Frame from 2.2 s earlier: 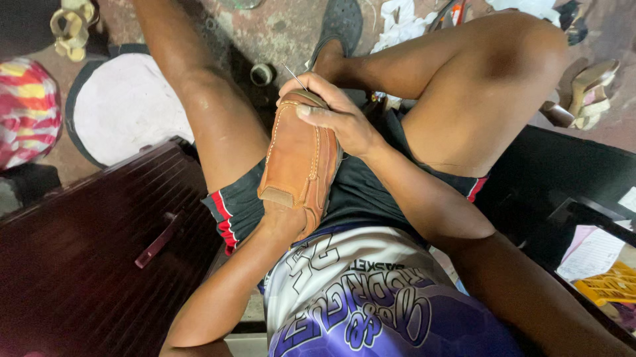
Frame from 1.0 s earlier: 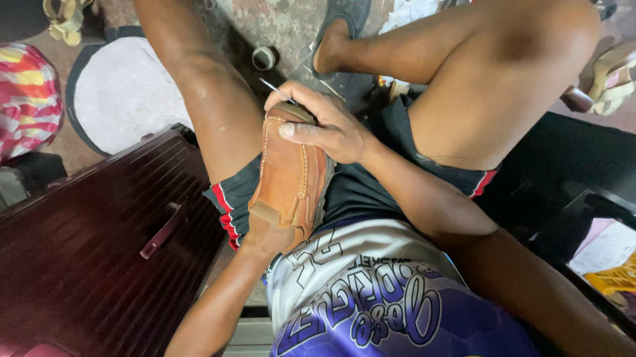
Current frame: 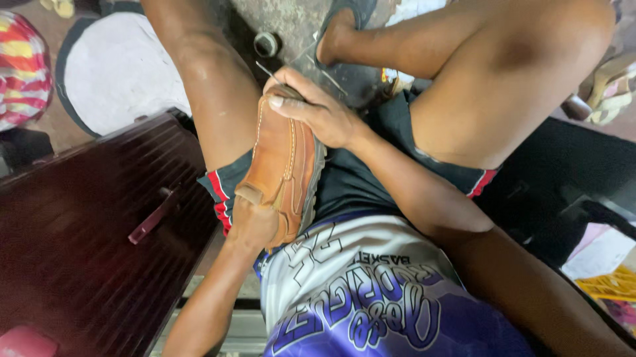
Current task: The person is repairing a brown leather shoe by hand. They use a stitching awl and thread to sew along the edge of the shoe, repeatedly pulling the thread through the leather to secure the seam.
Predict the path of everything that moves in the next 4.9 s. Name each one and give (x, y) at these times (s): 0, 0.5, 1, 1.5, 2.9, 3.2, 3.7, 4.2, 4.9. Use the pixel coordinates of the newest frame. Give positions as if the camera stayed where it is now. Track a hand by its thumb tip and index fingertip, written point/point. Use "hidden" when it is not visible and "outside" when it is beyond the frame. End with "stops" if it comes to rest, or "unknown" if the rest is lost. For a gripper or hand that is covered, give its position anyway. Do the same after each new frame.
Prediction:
brown leather shoe: (284, 167) (285, 158) (287, 153) (290, 161) (328, 233) (313, 247) (326, 214) (326, 210) (302, 202)
stitching awl with brass handle: (270, 74) (273, 64) (271, 59) (273, 66) hidden (309, 154) (308, 150) (306, 146) hidden
left hand: (277, 192)/(283, 166) (281, 182)/(284, 157) (299, 167)/(297, 140) (305, 155)/(305, 131) (344, 163)/(348, 144) (351, 163)/(355, 146) (343, 171)/(347, 157) (345, 186)/(349, 174) (315, 194)/(321, 185)
right hand: (272, 100)/(267, 98) (273, 92)/(269, 92) (273, 92)/(269, 86) (281, 80)/(269, 83) (359, 177)/(317, 140) (326, 187)/(298, 156) (389, 183)/(323, 121) (329, 223)/(281, 141) (292, 131)/(269, 120)

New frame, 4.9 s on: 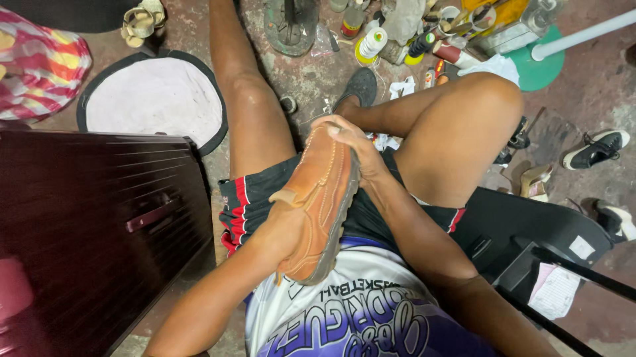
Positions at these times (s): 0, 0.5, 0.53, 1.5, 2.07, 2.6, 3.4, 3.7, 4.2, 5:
brown leather shoe: (320, 201) (340, 165) (351, 160) (367, 167) (382, 170) (354, 175) (351, 174) (350, 175) (356, 178) (357, 178)
left hand: (328, 202)/(333, 198) (243, 174)/(257, 172) (241, 176)/(254, 175) (307, 189)/(304, 182) (313, 187)/(309, 181) (292, 159)/(287, 158) (328, 161)/(322, 154) (328, 167)/(327, 157) (333, 177)/(340, 163) (339, 167)/(334, 160)
right hand: (335, 131)/(315, 126) (363, 108)/(335, 104) (367, 108)/(339, 104) (391, 124)/(361, 124) (375, 116)/(346, 120) (362, 105)/(336, 110) (351, 108)/(326, 113) (350, 112)/(324, 124) (348, 118)/(325, 127) (352, 111)/(330, 123)

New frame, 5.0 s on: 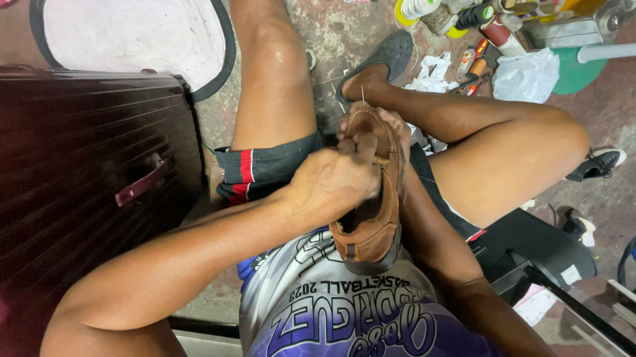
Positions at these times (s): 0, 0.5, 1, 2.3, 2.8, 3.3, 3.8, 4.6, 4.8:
brown leather shoe: (371, 188) (372, 185) (375, 181) (378, 160) (375, 168) (381, 163) (394, 165) (406, 223) (396, 228)
stitching awl with brass handle: (363, 98) (367, 95) (374, 89) (466, 110) (451, 117) (463, 115) (471, 117) (503, 184) (475, 175)
left hand: (358, 176)/(354, 166) (363, 171)/(358, 161) (361, 167)/(377, 151) (341, 172)/(347, 153) (304, 155)/(349, 151) (315, 144)/(354, 142) (340, 170)/(370, 144) (331, 196)/(379, 177) (335, 195)/(378, 185)
right hand: (384, 110)/(354, 114) (389, 107)/(359, 110) (396, 107)/(363, 107) (449, 146)/(436, 110) (436, 156)/(423, 120) (442, 157)/(431, 117) (460, 134)/(428, 113) (512, 208)/(453, 176) (485, 190)/(434, 179)

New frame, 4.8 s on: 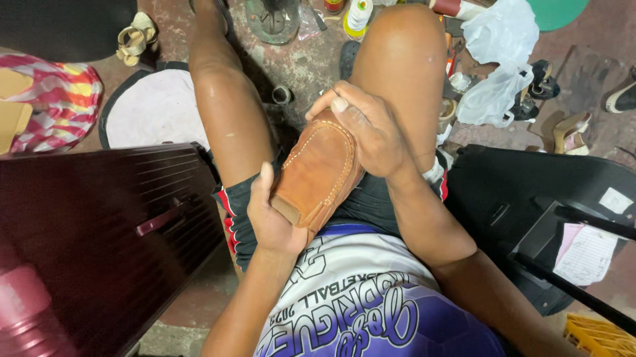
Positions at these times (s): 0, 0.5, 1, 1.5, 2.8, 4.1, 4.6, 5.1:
brown leather shoe: (318, 174) (292, 176) (254, 153) (263, 151) (272, 115) (279, 129) stops
stitching awl with brass handle: (336, 94) (300, 80) (266, 66) (233, 53) (283, 29) (317, 113) (319, 122) (320, 112)
left hand: (262, 166)/(308, 150) (239, 179)/(257, 154) (184, 166)/(219, 134) (206, 151)/(266, 127) (217, 125)/(293, 106) (206, 111)/(228, 99) (213, 113)/(243, 101) (226, 141)/(244, 122)
right hand: (339, 100)/(316, 115) (294, 96)/(284, 111) (239, 59)/(235, 82) (227, 62)/(232, 64) (273, 36)/(271, 51) (333, 121)/(320, 105) (337, 129)/(324, 114) (342, 126)/(324, 105)

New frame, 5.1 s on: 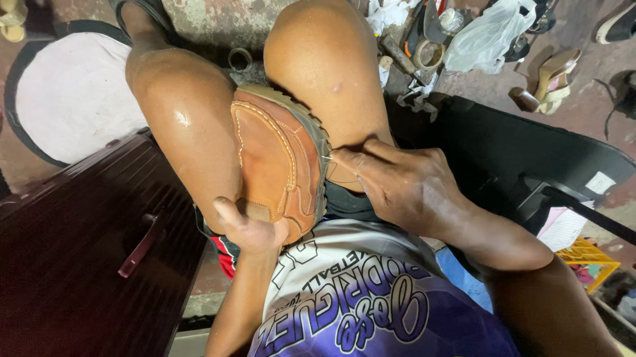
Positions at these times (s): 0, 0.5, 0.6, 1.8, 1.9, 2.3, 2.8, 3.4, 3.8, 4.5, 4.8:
brown leather shoe: (279, 162) (281, 162) (283, 159) (278, 163) (276, 164) (274, 163) (269, 156) (253, 176) (262, 193) (260, 189) (279, 189)
stitching awl with brass handle: (334, 159) (328, 158) (324, 155) (318, 156) (314, 157) (336, 160) (363, 163) (339, 150) hidden hidden hidden
stitching thread: (340, 178) (342, 183) (342, 182) (335, 184) (333, 184) hidden hidden hidden hidden (190, 228) (195, 224)
left hand: (216, 198)/(227, 152) (252, 210)/(261, 170) (263, 216)/(268, 178) (277, 209)/(276, 169) (277, 209)/(277, 169) (272, 213)/(268, 170) (229, 259)/(261, 190) (246, 331)/(220, 242) (196, 254)/(173, 203) (209, 244)/(183, 213) (164, 288)/(154, 283)
right hand: (363, 174)/(339, 151) (352, 167)/(333, 151) (351, 168)/(331, 151) (338, 168)/(329, 153) (334, 166)/(330, 154) (313, 163)/(323, 153) (270, 259)/(255, 214) (265, 200)/(242, 182) (277, 162)/(260, 145) (262, 167)/(252, 148) (281, 148)/(274, 133)

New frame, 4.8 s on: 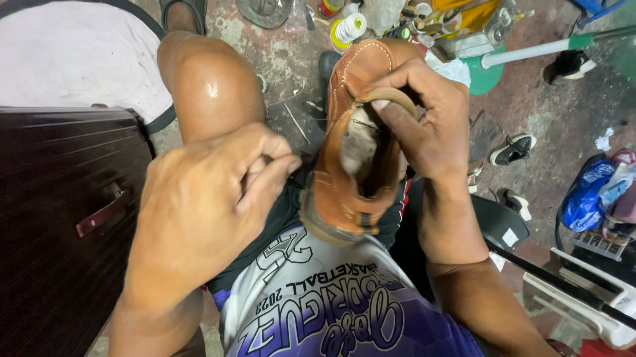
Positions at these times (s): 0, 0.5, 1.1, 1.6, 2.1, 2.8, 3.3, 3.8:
brown leather shoe: (358, 139) (355, 142) (344, 125) (343, 112) (341, 92) (329, 96) (321, 97) (331, 107)
stitching awl with brass handle: hidden hidden hidden hidden (406, 140) (402, 126) (391, 125) (379, 124)
stitching thread: (301, 133) (296, 137) (292, 140) (293, 117) hidden hidden hidden (368, 146)
left hand: (291, 158)/(279, 154) (273, 172)/(280, 162) (259, 175)/(266, 165) (300, 168)/(288, 168) (295, 156)/(303, 168) (301, 150)/(312, 135) (306, 117)/(305, 96) (311, 150)/(312, 110)
right hand: (380, 103)/(377, 92) (380, 111)/(379, 91) (363, 108)/(370, 86) (341, 111)/(356, 90) (309, 142)/(313, 109) (336, 161)/(324, 142) (351, 82)/(371, 39) (371, 100)/(393, 61)

